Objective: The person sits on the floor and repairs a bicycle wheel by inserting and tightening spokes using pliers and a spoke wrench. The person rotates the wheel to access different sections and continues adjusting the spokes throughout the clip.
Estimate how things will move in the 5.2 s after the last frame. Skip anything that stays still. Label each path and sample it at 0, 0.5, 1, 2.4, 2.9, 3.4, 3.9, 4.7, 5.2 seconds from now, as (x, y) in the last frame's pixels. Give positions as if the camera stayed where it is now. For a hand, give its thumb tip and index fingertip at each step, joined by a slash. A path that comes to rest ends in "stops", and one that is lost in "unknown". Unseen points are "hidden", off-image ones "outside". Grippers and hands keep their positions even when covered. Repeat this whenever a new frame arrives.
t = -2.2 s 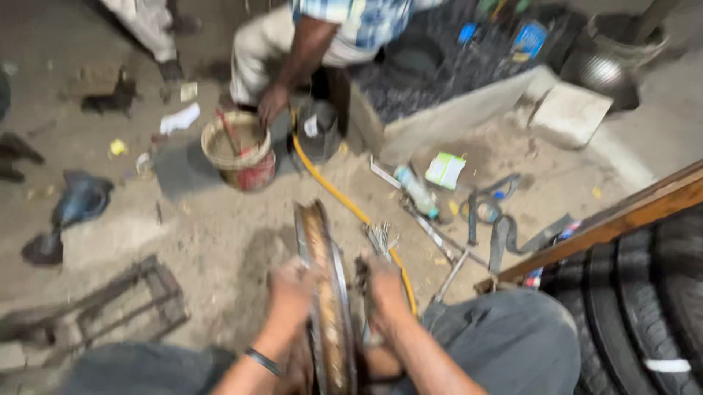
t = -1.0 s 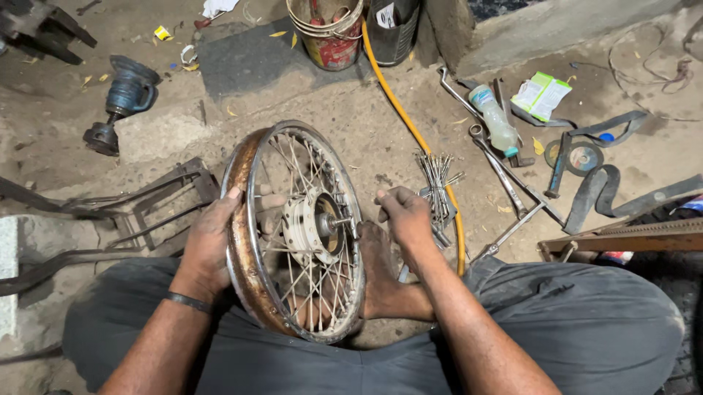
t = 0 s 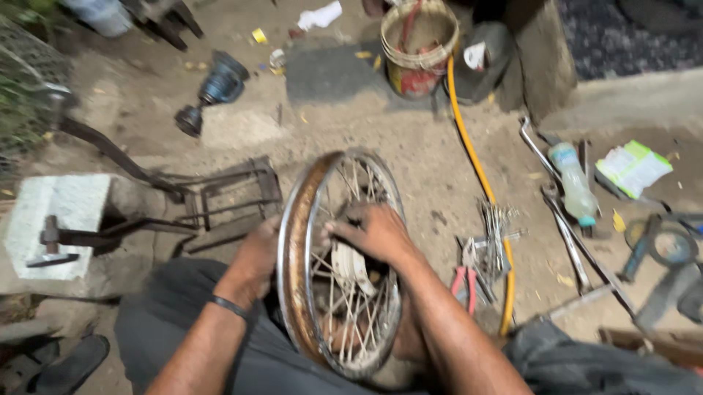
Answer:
rusty spoked wheel: (341, 263) (343, 264) (341, 262) (419, 279) (439, 296) (454, 303) (469, 298) (467, 308) (471, 310)
left hand: (314, 229)/(315, 224) (297, 222)/(301, 223) (295, 220)/(302, 221) (424, 227)/(440, 230) (469, 258)/(476, 261) (484, 262)/(483, 272) (493, 259)/(481, 271) (501, 261)/(499, 269) (501, 264)/(500, 269)
right hand: (331, 229)/(344, 225) (328, 229)/(343, 228) (354, 208)/(354, 209) (531, 262)/(519, 247) (547, 252)/(543, 232) (529, 257)/(529, 245) (511, 280)/(527, 269) (518, 270)/(528, 257) (520, 273)/(534, 260)

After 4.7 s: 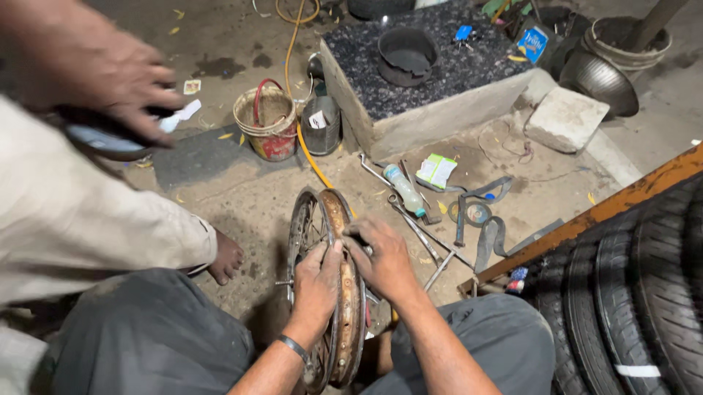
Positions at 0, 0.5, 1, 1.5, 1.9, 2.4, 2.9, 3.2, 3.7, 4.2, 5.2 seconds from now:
rusty spoked wheel: (326, 289) (330, 289) (328, 287) (328, 280) (321, 280) (327, 279) (333, 282) (332, 286) (333, 291) (329, 289) (226, 289)
left hand: (338, 245)/(345, 254) (339, 247)/(346, 255) (342, 246)/(348, 249) (350, 248)/(354, 249) (348, 250)/(353, 252) (355, 246)/(369, 238) (369, 243)/(380, 242) (366, 243)/(374, 246) (358, 244)/(366, 251) (347, 247)/(355, 254) (149, 267)/(149, 268)
right hand: (347, 245)/(349, 234) (350, 247)/(353, 234) (350, 249)/(354, 234) (353, 255)/(359, 238) (353, 247)/(356, 232) (364, 248)/(365, 234) (370, 249)/(366, 232) (371, 251)/(367, 231) (394, 224)/(392, 212) (397, 223)/(395, 215) (363, 275)/(370, 274)

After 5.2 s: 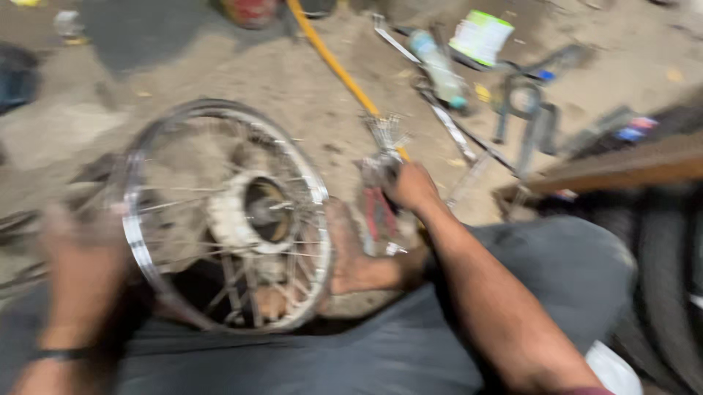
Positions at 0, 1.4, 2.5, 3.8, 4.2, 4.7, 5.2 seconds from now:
single metal spoke: hidden hidden hidden hidden (425, 101) (247, 210) (218, 247)
left hand: (113, 205)/(116, 204) (131, 233)/(125, 216) (133, 232)/(132, 213) (138, 231)/(133, 218) (139, 221)/(134, 206) (170, 194)/(203, 162) (175, 229)/(206, 204)
right hand: (384, 178)/(392, 176) (389, 154)/(395, 156) (416, 198)/(422, 195) (413, 131)/(415, 134) (416, 110)/(423, 111) (292, 214)/(292, 211) (232, 279)/(254, 273)

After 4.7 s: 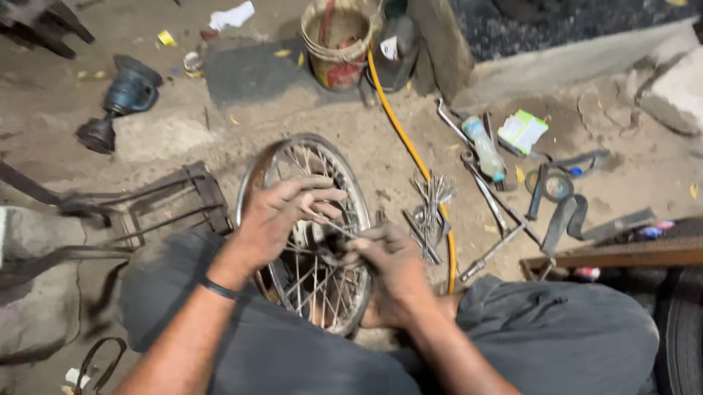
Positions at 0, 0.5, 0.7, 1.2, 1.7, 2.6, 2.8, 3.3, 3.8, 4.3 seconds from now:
single metal spoke: (335, 226) (305, 251) (308, 249) (339, 261) (356, 248) (363, 227) (338, 235) (348, 232) (348, 222) (345, 214)
left hand: (309, 196)/(329, 180) (299, 223)/(317, 212) (305, 221)/(320, 207) (276, 190)/(275, 181) (346, 272)/(346, 242) (248, 195)/(237, 185) (241, 200)/(240, 195) (245, 203)/(242, 198) (245, 201)/(246, 205) (240, 203)/(240, 208)
right hand: (366, 238)/(365, 236) (305, 281)/(320, 282) (311, 279)/(314, 281) (334, 254)/(334, 256) (354, 246)/(353, 250) (377, 228)/(375, 222) (355, 238)/(354, 231) (354, 236)/(351, 228) (362, 222)/(358, 224) (371, 234)/(368, 229)

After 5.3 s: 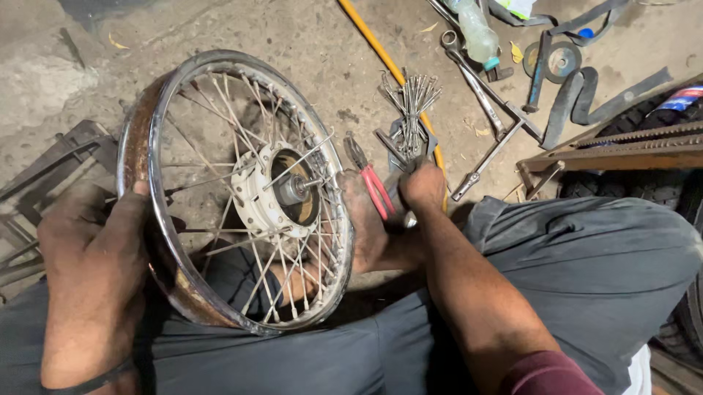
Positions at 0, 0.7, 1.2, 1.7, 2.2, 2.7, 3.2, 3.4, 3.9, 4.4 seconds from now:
single metal spoke: (300, 160) (300, 160) (296, 158) (285, 167) (278, 183) (267, 193) (276, 184) (279, 181) (264, 194) (281, 182)
left hand: (140, 186)/(152, 192) (139, 183)/(149, 200) (138, 179)/(155, 182) (140, 185)/(156, 177) (138, 187)/(158, 171) (142, 184)/(157, 170) (156, 178)/(169, 154) (157, 181)/(169, 155) (158, 180)/(170, 167) (166, 179)/(183, 164)
right hand: (409, 175)/(414, 169) (378, 153)/(391, 156) (311, 133)/(299, 128) (292, 135)/(282, 148) (321, 130)/(305, 143) (285, 140)/(295, 182) (315, 109)/(330, 156) (317, 102)/(331, 148) (289, 125)/(304, 169) (296, 108)/(307, 154)

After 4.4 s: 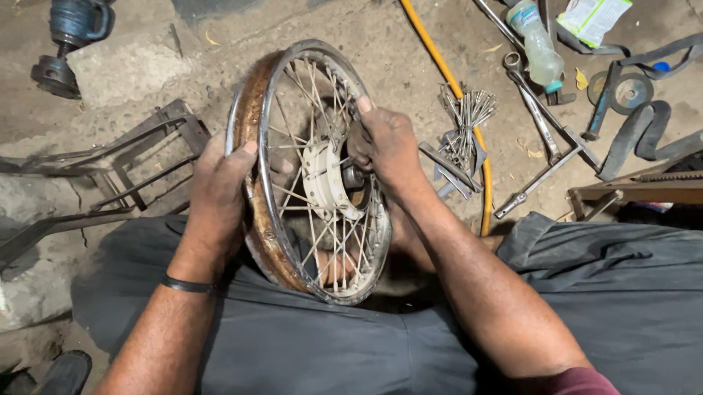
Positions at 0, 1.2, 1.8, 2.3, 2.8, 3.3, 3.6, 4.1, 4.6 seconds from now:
red-handled pliers: (417, 184) (417, 184) (417, 184) (417, 184) (417, 184) (415, 176) (416, 185) (448, 129) (424, 159)
single metal spoke: (341, 163) (327, 169) (325, 170) (330, 167) (339, 160) (347, 156) (347, 156) hidden hidden
left hand: (249, 144)/(263, 135) (244, 133)/(281, 150) (242, 142)/(275, 165) (249, 147)/(293, 157) (254, 148)/(298, 153) (265, 149)/(305, 156) (270, 148)/(310, 160) (276, 146)/(315, 158) (263, 143)/(306, 163)
right hand: (364, 101)/(367, 144) (343, 122)/(335, 131) (359, 122)/(342, 120) (350, 131)/(338, 129) (338, 126)/(339, 116) (411, 165)/(430, 168) (409, 181)/(424, 186) (430, 147)/(435, 139) (405, 169)/(406, 162)

